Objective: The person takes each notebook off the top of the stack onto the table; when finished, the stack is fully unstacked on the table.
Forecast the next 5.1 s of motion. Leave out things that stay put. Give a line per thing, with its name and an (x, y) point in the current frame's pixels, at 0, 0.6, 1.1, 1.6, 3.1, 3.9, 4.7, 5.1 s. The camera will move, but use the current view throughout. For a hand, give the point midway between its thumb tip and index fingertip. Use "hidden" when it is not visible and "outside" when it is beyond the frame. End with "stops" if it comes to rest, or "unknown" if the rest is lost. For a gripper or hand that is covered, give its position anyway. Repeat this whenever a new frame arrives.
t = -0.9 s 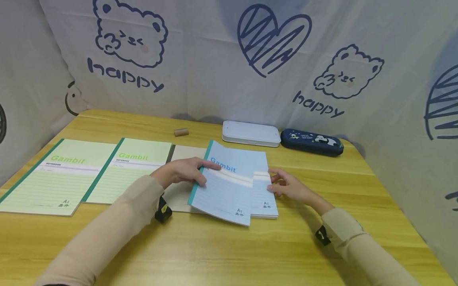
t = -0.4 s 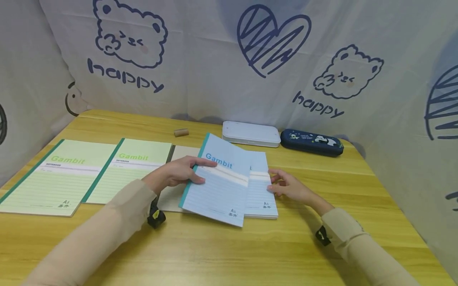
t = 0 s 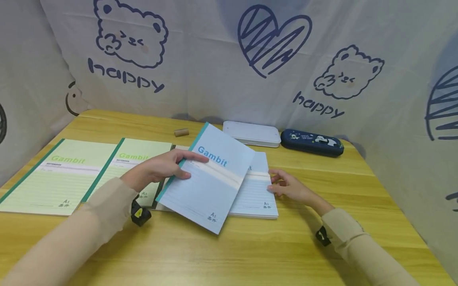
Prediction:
light blue Gambit notebook: (206, 176) (180, 198) (152, 210) (106, 236) (48, 263) stops
left hand: (200, 168) (174, 185) (148, 191) (116, 205) (61, 229) (84, 206) (150, 184) (181, 173)

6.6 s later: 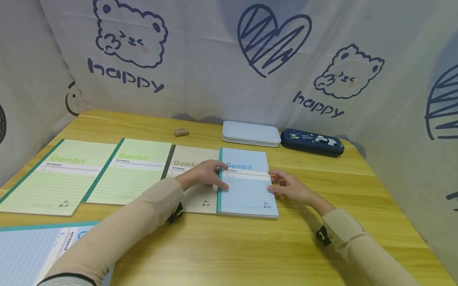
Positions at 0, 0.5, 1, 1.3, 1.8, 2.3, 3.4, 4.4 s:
light blue Gambit notebook: (246, 181) (246, 181) (242, 180) (237, 179) (226, 180) (215, 184) (187, 251) (181, 258)
left hand: (227, 176) (228, 176) (224, 175) (220, 174) (214, 173) (206, 176) (189, 228) (186, 225)

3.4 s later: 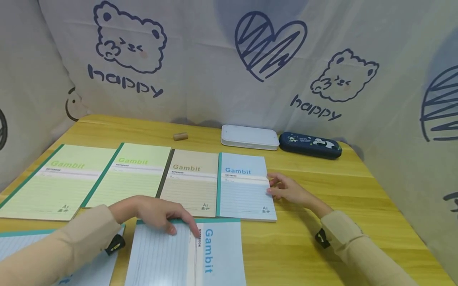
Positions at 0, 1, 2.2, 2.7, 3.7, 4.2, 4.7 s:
light blue Gambit notebook: (186, 255) (180, 262) stops
light blue Gambit notebook: (245, 185) (245, 185) (245, 185) (245, 185) (255, 184) (274, 180) (297, 179)
left hand: (188, 231) (185, 228) (212, 182) (216, 180) stops
right hand: (264, 181) (263, 180) (264, 179) (259, 180) (271, 176) (289, 170) (311, 170)

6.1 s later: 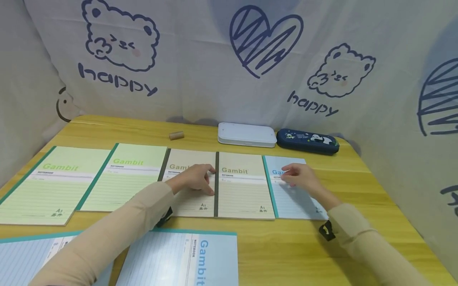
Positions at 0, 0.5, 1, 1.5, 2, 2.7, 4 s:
right hand: (278, 172) (262, 175) (255, 175) (256, 174) (260, 171) (263, 171) unknown

